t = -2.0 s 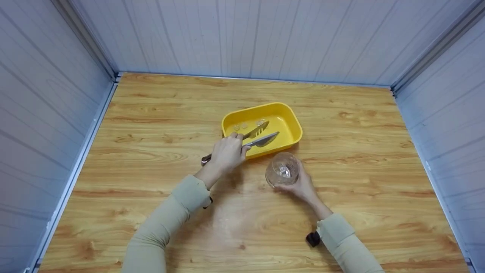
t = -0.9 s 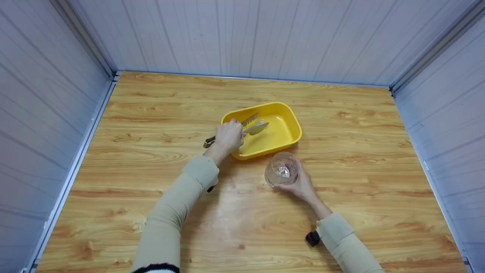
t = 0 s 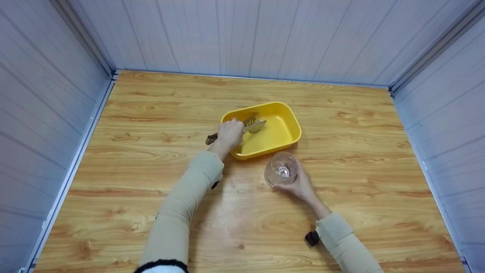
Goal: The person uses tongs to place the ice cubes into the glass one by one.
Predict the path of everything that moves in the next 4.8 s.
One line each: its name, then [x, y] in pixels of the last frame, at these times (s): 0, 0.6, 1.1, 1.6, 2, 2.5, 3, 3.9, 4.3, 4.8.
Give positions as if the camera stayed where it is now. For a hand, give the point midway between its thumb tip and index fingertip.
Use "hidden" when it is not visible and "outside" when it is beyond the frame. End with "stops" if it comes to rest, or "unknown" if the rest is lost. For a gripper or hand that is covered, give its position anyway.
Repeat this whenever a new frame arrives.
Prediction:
metal tongs: [240, 129] [240, 129] [241, 129] [240, 129] [239, 129] [239, 130] [244, 134] [250, 149] [251, 155] [253, 161]
left hand: [239, 130] [238, 130] [239, 129] [238, 129] [238, 129] [240, 129] [245, 134] [251, 148] [252, 155] [253, 161]

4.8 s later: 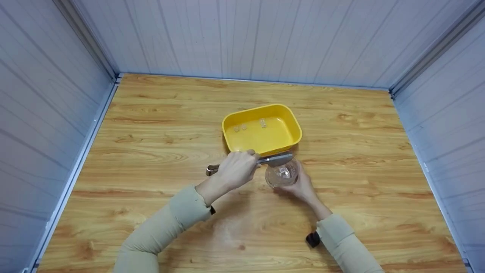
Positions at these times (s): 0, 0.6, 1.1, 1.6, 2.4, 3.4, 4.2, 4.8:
metal tongs: [253, 162] [255, 164] [253, 162] [251, 156] [242, 141] [241, 137] [243, 133] [245, 132]
left hand: [254, 162] [256, 165] [254, 162] [251, 156] [244, 140] [241, 136] [242, 134] [245, 133]

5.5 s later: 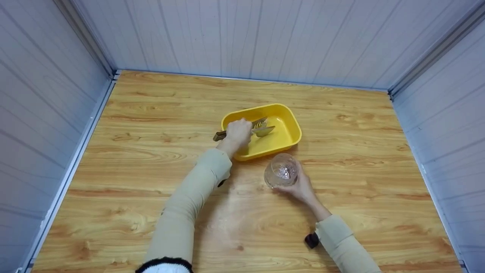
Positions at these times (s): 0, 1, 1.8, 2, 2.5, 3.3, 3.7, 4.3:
metal tongs: [247, 130] [248, 130] [245, 129] [245, 129] [245, 128] [246, 135] [246, 140] [250, 151]
left hand: [248, 132] [248, 129] [244, 128] [243, 128] [243, 129] [246, 135] [247, 140] [251, 151]

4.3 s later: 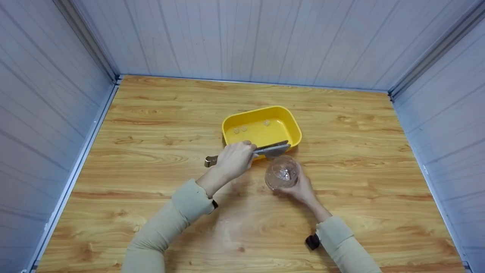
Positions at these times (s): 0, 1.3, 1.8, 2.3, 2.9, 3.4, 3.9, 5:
metal tongs: [250, 153] [252, 161] [251, 157] [247, 150] [244, 139] [248, 136] [249, 133] [253, 131]
left hand: [251, 153] [253, 162] [251, 158] [247, 149] [245, 138] [247, 136] [248, 133] [255, 130]

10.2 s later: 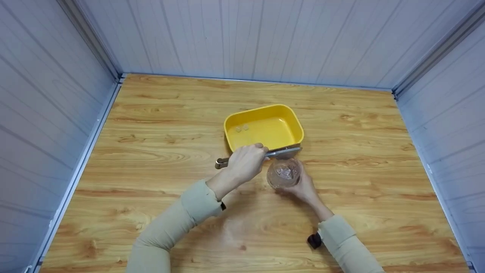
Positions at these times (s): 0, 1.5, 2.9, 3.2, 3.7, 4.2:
metal tongs: [261, 156] [253, 163] [234, 142] [232, 138] [232, 134] [233, 132]
left hand: [262, 156] [254, 162] [236, 140] [233, 137] stops

